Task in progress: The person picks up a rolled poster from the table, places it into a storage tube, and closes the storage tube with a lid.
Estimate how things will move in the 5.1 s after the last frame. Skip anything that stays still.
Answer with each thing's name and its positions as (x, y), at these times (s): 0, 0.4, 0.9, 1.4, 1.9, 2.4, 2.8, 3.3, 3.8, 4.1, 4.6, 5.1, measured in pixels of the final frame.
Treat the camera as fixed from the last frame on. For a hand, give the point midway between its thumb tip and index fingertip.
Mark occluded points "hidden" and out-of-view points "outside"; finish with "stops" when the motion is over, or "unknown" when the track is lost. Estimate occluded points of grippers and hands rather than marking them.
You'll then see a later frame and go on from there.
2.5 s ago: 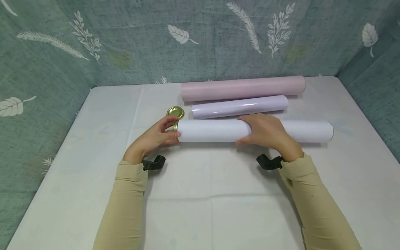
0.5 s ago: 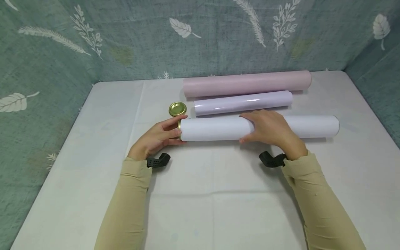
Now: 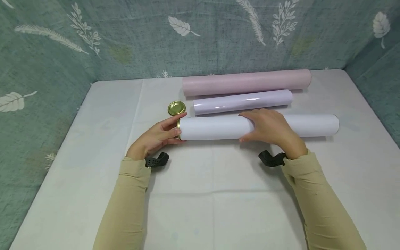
gold metal lid: (179, 128) (179, 128) (180, 128) (180, 128) (180, 128) (180, 128) (181, 129) (184, 133) (184, 133) (184, 133) (184, 135) (184, 138)
left hand: (176, 123) (176, 123) (177, 123) (177, 124) (176, 124) (177, 125) (178, 126) (180, 130) (180, 130) (180, 129) (180, 127) (185, 121)
right hand: (232, 129) (232, 129) (232, 129) (232, 128) (232, 128) (232, 128) (233, 128) (236, 131) (236, 131) (235, 131) (236, 131) (238, 118)

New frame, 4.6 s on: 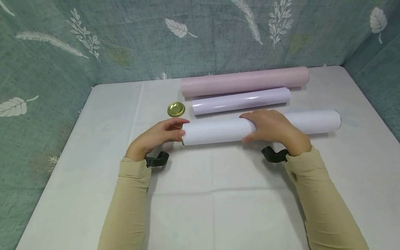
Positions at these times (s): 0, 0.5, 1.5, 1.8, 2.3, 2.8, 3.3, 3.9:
pink storage tube: (245, 82) (245, 82) (245, 82) (245, 83) (246, 83) (249, 91) (251, 85) (253, 87)
glossy lavender rolled poster: (241, 101) (241, 101) (240, 105) (238, 105) (234, 104) (236, 111) (238, 109) (235, 111)
left hand: (178, 127) (183, 121) (189, 116) (181, 112) (174, 110) (179, 118) (178, 118) (176, 115)
right hand: (234, 130) (235, 117) (228, 90) (225, 83) (224, 82) (225, 93) (229, 87) (238, 90)

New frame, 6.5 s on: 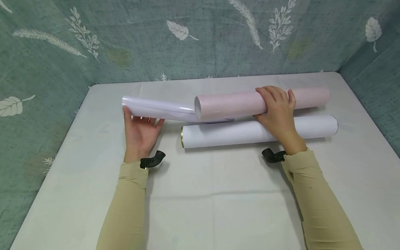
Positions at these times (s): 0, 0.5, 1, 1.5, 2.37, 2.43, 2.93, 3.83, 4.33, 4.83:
glossy lavender rolled poster: (179, 112) (181, 112) (179, 112) (170, 107) (157, 103) (157, 103) (152, 103) (150, 103) (150, 105) (151, 110)
left hand: (127, 105) (134, 105) (138, 107) (130, 105) (118, 108) (117, 108) (116, 111) stops

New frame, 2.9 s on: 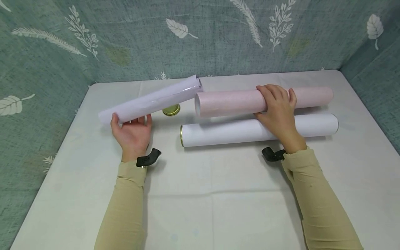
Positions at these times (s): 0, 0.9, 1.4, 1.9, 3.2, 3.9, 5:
glossy lavender rolled poster: (152, 102) (149, 101) (150, 104) (151, 109) (145, 108) (140, 105) (154, 105)
left hand: (115, 110) (114, 114) (113, 114) (115, 113) (115, 107) (102, 101) (113, 103)

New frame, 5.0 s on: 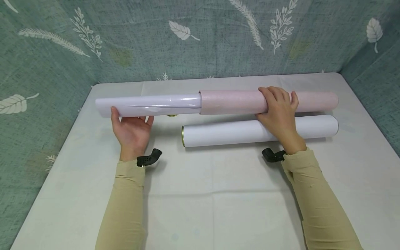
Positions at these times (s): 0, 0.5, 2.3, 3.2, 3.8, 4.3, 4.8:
glossy lavender rolled poster: (156, 106) (160, 105) (171, 103) (174, 102) (178, 101) (181, 101) (182, 102)
left hand: (116, 103) (119, 103) (111, 105) (115, 105) (119, 104) (122, 104) (124, 105)

